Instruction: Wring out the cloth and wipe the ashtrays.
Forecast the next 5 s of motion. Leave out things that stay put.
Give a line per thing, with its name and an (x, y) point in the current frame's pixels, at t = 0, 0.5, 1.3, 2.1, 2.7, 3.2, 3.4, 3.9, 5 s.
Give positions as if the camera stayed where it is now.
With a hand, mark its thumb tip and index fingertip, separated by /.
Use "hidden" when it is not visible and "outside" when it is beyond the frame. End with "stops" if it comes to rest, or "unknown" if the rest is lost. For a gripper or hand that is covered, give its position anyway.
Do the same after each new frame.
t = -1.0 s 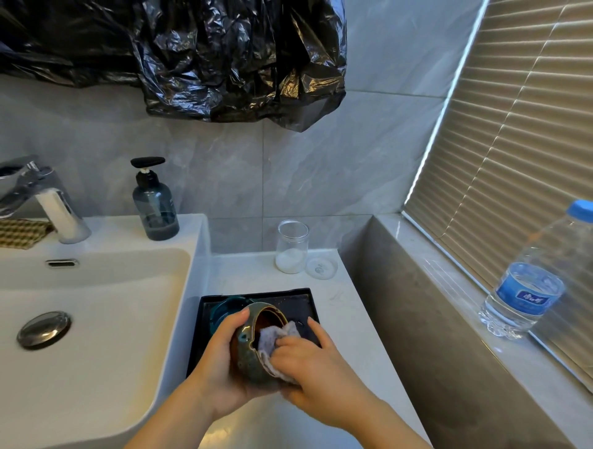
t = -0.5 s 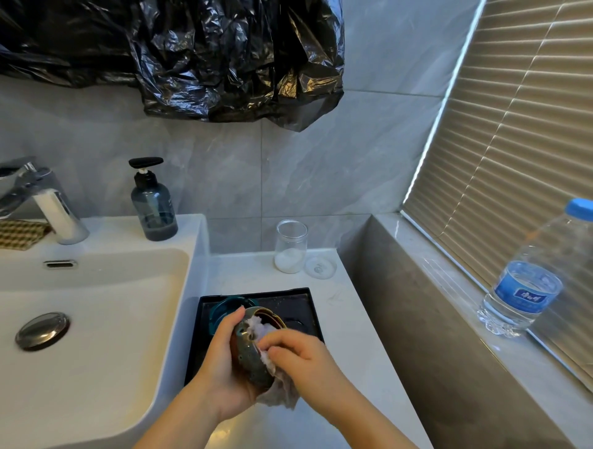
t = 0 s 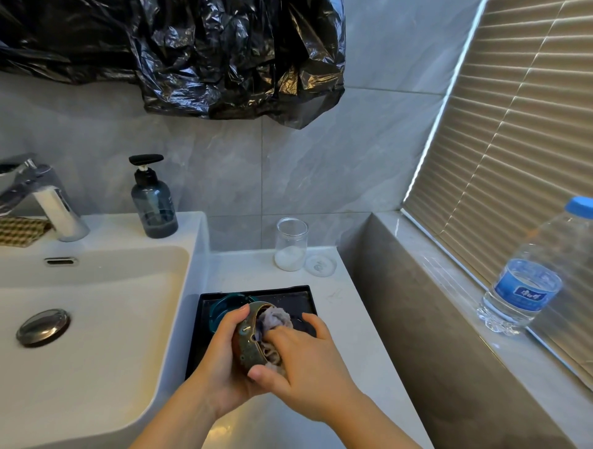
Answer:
green and brown ceramic ashtray: (258, 339) (267, 344) (279, 354) (284, 357) (289, 328) (285, 361) (290, 332) (288, 325) (286, 334)
light grey cloth: (274, 331) (281, 336) (291, 316) (300, 335) (297, 361) (303, 336) (290, 373) (292, 366) (293, 364)
left hand: (253, 306)/(286, 321) (268, 313)/(290, 323) (279, 318)/(305, 326) (297, 322)/(292, 311) (283, 314)/(274, 298) (290, 317)/(283, 318) (284, 311)/(273, 300) (278, 303)/(271, 298) (276, 314)/(265, 304)
right hand: (248, 367)/(255, 336) (272, 353)/(266, 330) (289, 295)/(275, 285) (293, 318)/(289, 312) (299, 329)/(301, 330) (298, 328)/(295, 317) (295, 339)/(296, 339) (299, 334)/(299, 327) (285, 352)/(289, 348)

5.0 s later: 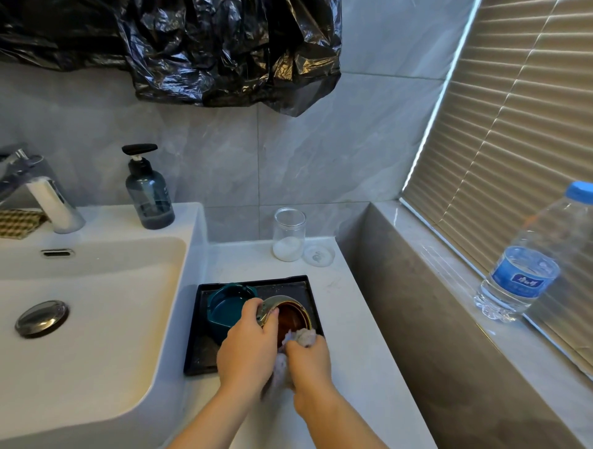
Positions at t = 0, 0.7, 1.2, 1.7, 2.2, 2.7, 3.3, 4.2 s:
green and brown ceramic ashtray: (284, 322) (272, 319) (279, 320) (291, 318) (269, 311) (290, 317) (289, 315) (279, 302)
light grey cloth: (291, 352) (314, 337) (302, 356) (303, 361) (317, 339) (314, 345) (301, 348) (296, 332)
teal glass ashtray: (230, 308) (230, 308) (230, 308) (230, 308) (230, 308) (230, 308) (233, 301) (222, 298)
left hand: (273, 303)/(262, 293) (250, 296)/(244, 304) (252, 298)/(253, 310) (264, 300)/(267, 316) (243, 307)/(240, 301) (269, 312)/(261, 301) (258, 318)/(252, 305) (251, 313)/(262, 301)
right hand: (282, 340)/(287, 337) (325, 310)/(329, 312) (309, 307)/(290, 316) (319, 295)/(274, 308) (320, 311)/(311, 316) (296, 329)/(303, 313) (282, 333)/(290, 324) (285, 318)/(288, 300)

